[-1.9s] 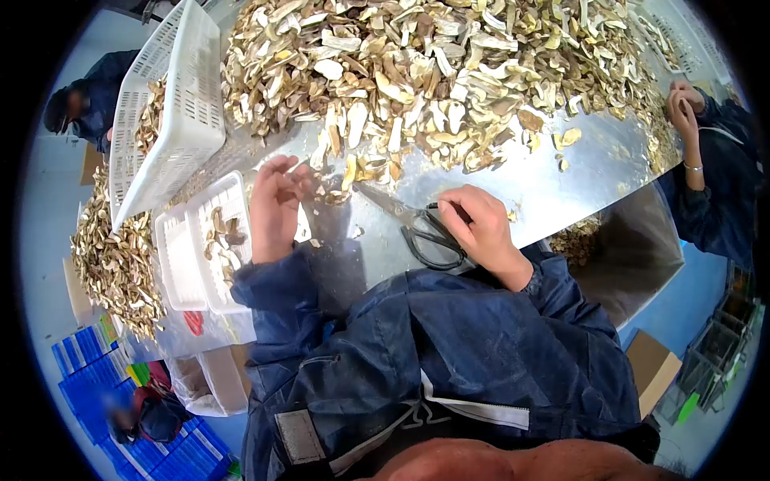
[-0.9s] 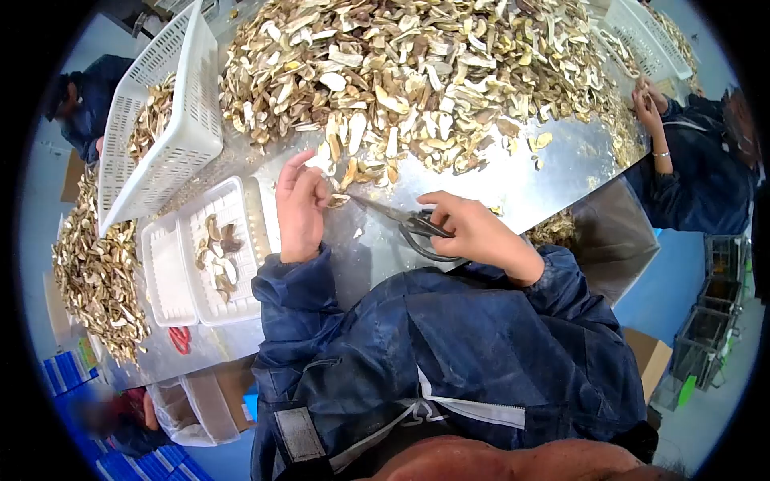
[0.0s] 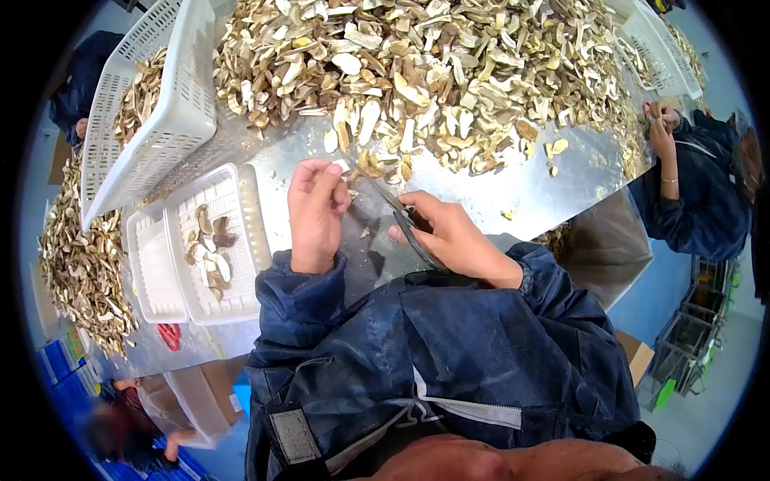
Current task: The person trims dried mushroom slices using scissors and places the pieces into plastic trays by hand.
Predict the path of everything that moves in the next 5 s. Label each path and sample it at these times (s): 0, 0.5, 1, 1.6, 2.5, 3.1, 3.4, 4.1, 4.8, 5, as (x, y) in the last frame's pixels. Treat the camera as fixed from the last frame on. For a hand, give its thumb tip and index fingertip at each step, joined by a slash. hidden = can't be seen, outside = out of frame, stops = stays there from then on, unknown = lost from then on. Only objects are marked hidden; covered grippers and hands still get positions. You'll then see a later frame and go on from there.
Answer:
black-handled scissors: (401, 213) (422, 199) (430, 210) (425, 227) (445, 194) (445, 195) (431, 203) (381, 246) (391, 234) (412, 204)
small cream mushroom piece: hidden hidden (341, 154) (355, 182) hidden hidden hidden hidden hidden hidden
thin tan mushroom slice: hidden hidden hidden hidden (334, 146) (329, 146) (333, 162) (299, 231) hidden hidden
left hand: (331, 165)/(330, 164) (322, 143)/(309, 145) (337, 154)/(334, 156) (349, 178)/(347, 176) (342, 150)/(336, 149) (348, 149)/(331, 148) (329, 169)/(326, 160) (314, 222)/(314, 217) (210, 256)/(224, 241) (175, 253)/(185, 251)
right hand: (393, 233)/(398, 204) (419, 212)/(408, 204) (422, 228)/(421, 202) (419, 240)/(420, 218) (442, 210)/(430, 195) (442, 211)/(429, 197) (426, 229)/(422, 205) (375, 271)/(375, 242) (386, 255)/(387, 237) (408, 225)/(399, 213)

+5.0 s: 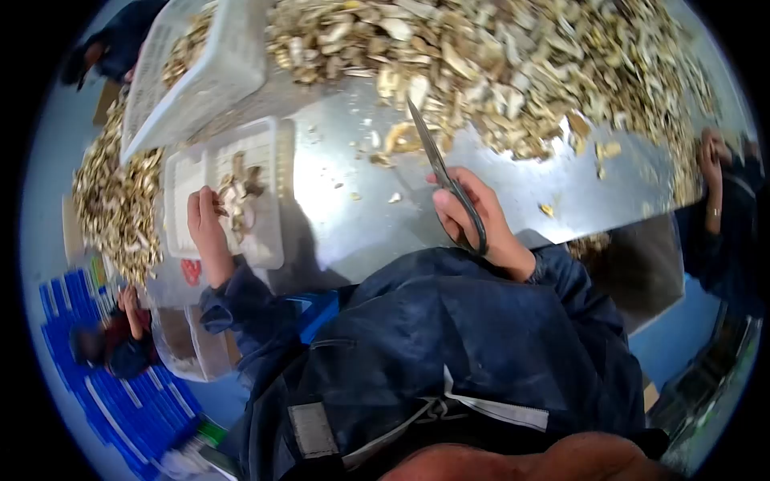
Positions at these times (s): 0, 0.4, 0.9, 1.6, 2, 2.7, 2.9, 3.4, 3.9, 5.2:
black-handled scissors: (443, 176) (462, 168) (470, 169) (466, 168) (466, 168) (467, 168) (467, 168) (466, 170) (467, 170) (464, 203)
brown-tipped mushroom slice: hidden hidden (349, 114) (375, 115) (355, 120) (368, 100) hidden hidden hidden hidden
small yellowish mushroom slice: hidden hidden hidden hidden hidden hidden hidden (401, 117) (399, 119) (384, 154)
left hand: (203, 192)/(214, 192) (348, 96)/(338, 91) (344, 117)/(350, 108) (366, 122)/(372, 113) (344, 115)/(363, 105) (364, 84)/(373, 83) (399, 81)/(397, 80) (367, 107)/(368, 111) (392, 115)/(391, 109) (375, 165)/(372, 160)
right hand: (435, 197)/(429, 184) (458, 181)/(443, 172) (465, 178)/(448, 173) (461, 177)/(444, 171) (461, 178)/(444, 172) (466, 177)/(445, 171) (464, 177)/(445, 171) (465, 178)/(444, 172) (466, 176)/(444, 172) (457, 229)/(466, 207)

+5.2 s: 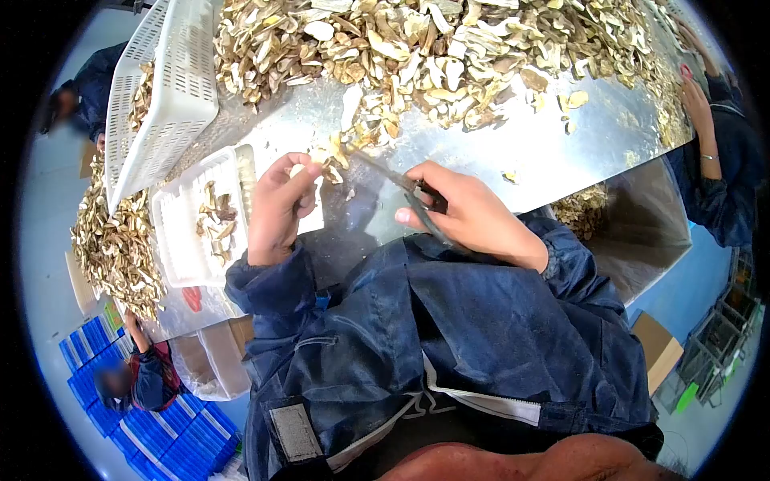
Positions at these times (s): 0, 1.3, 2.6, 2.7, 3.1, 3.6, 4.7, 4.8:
black-handled scissors: (407, 188) (440, 150) (407, 188) (409, 195) (455, 137) (452, 142) (458, 140) (459, 142)
long white mushroom slice: (350, 106) (355, 101) (347, 163) (352, 171) hidden hidden hidden hidden
small white mushroom piece: hidden hidden hidden hidden hidden (331, 126) (352, 126) (351, 127)
left hand: (316, 168)/(314, 164) (352, 111)/(341, 93) (342, 158)/(346, 165) (344, 165)/(348, 171) (327, 107)/(332, 111) (338, 135)/(333, 136) (352, 129)/(351, 130) (349, 136)/(349, 126)
right hand: (400, 216)/(413, 191) (428, 163)/(420, 152) (400, 223)/(411, 186) (404, 223)/(415, 191) (441, 149)/(434, 144) (442, 159)/(433, 146) (449, 154)/(438, 142) (448, 154)/(437, 142)

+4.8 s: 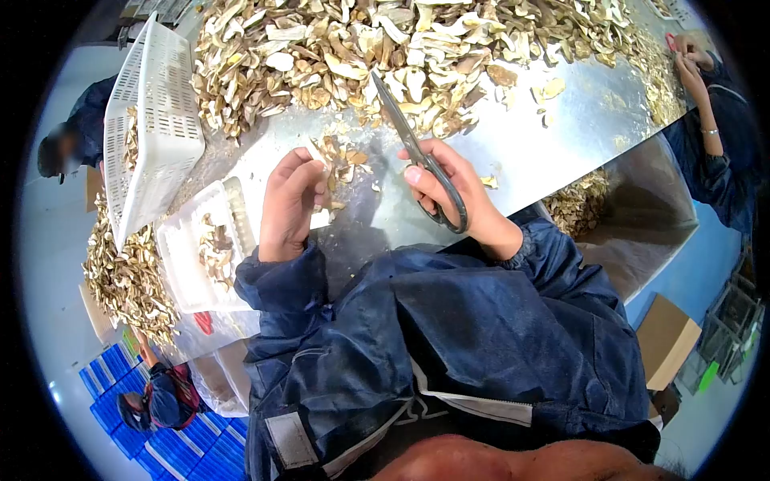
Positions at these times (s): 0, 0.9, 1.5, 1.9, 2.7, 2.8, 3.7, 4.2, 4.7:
black-handled scissors: (420, 158) (375, 209) (403, 157) (404, 161) stops
small white mushroom piece: (318, 155) (306, 179) hidden hidden hidden hidden hidden hidden hidden
golden-brown mushroom piece: hidden hidden hidden hidden (299, 112) (299, 113) (310, 166) hidden hidden
left hand: (316, 164)/(317, 154) (309, 182)/(303, 182) (281, 113)/(282, 108) (307, 128)/(301, 131) (292, 124)/(286, 113) (300, 118)/(292, 105) (299, 167)/(302, 154) (333, 134)/(326, 131) (315, 98)/(299, 106)
right hand: (407, 172)/(399, 159) (366, 238)/(379, 203) (392, 166)/(387, 166) (399, 172)/(387, 168) (390, 176)/(382, 171) stops

